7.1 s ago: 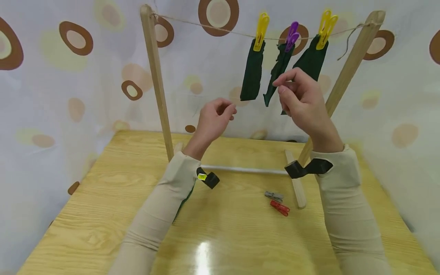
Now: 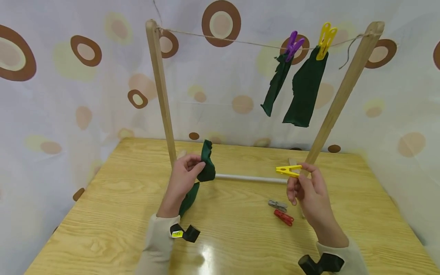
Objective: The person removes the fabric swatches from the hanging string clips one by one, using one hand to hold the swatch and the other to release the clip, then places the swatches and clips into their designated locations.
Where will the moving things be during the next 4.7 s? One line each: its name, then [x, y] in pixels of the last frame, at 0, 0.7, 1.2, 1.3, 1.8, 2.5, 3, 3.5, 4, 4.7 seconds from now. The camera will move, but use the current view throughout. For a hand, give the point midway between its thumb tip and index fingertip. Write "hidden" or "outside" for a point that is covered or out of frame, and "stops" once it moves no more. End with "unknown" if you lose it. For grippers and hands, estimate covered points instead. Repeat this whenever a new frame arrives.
small rectangular green swatch: [208, 163] [207, 176] [193, 190] [193, 192] [191, 193] [200, 203] stops
yellow clothespin: [289, 170] [285, 180] [282, 202] [281, 204] [282, 214] [266, 212] stops
left hand: [210, 161] [208, 174] [197, 183] [196, 186] [190, 187] [191, 180] [193, 180] [196, 181] [203, 180] [213, 176]
right hand: [300, 167] [294, 177] [291, 195] [290, 198] [289, 203] [290, 199] [290, 198] [289, 195] [289, 189] [293, 173]

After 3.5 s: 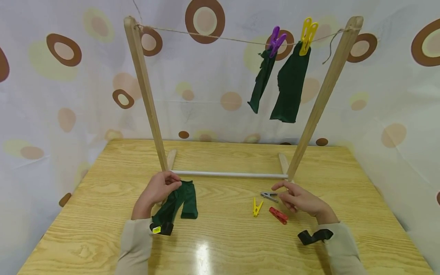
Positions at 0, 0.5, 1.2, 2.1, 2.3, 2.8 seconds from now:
left hand: [187, 180] [194, 179] [204, 175] [226, 137] [231, 130] [242, 108]
right hand: [279, 189] [279, 184] [281, 168] [287, 114] [294, 99] [305, 67]

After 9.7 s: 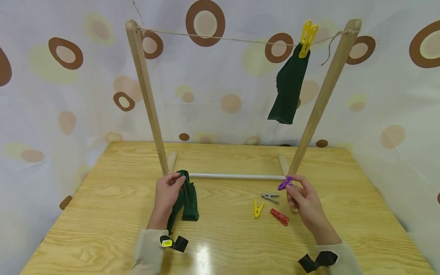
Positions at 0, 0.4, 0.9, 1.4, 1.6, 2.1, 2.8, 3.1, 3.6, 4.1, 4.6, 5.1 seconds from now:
purple clothespin: [285, 183] [278, 187] [274, 197] [275, 199] [277, 200] [269, 205] stops
left hand: [191, 174] [187, 180] [191, 188] [188, 180] [188, 179] [188, 179] [189, 182] [190, 182] [191, 182] [197, 182] [198, 181] [213, 174]
right hand: [288, 179] [283, 185] [277, 193] [277, 196] [278, 196] [280, 196] [279, 196] [279, 196] [279, 196] [276, 194] [279, 189] [282, 177]

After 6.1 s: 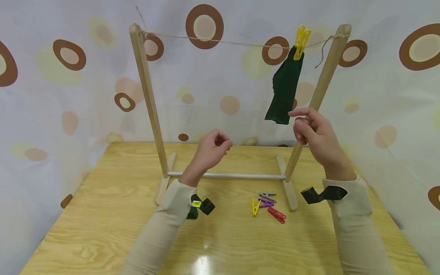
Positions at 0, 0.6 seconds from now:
left hand: [236, 142] [250, 119]
right hand: [295, 119] [318, 73]

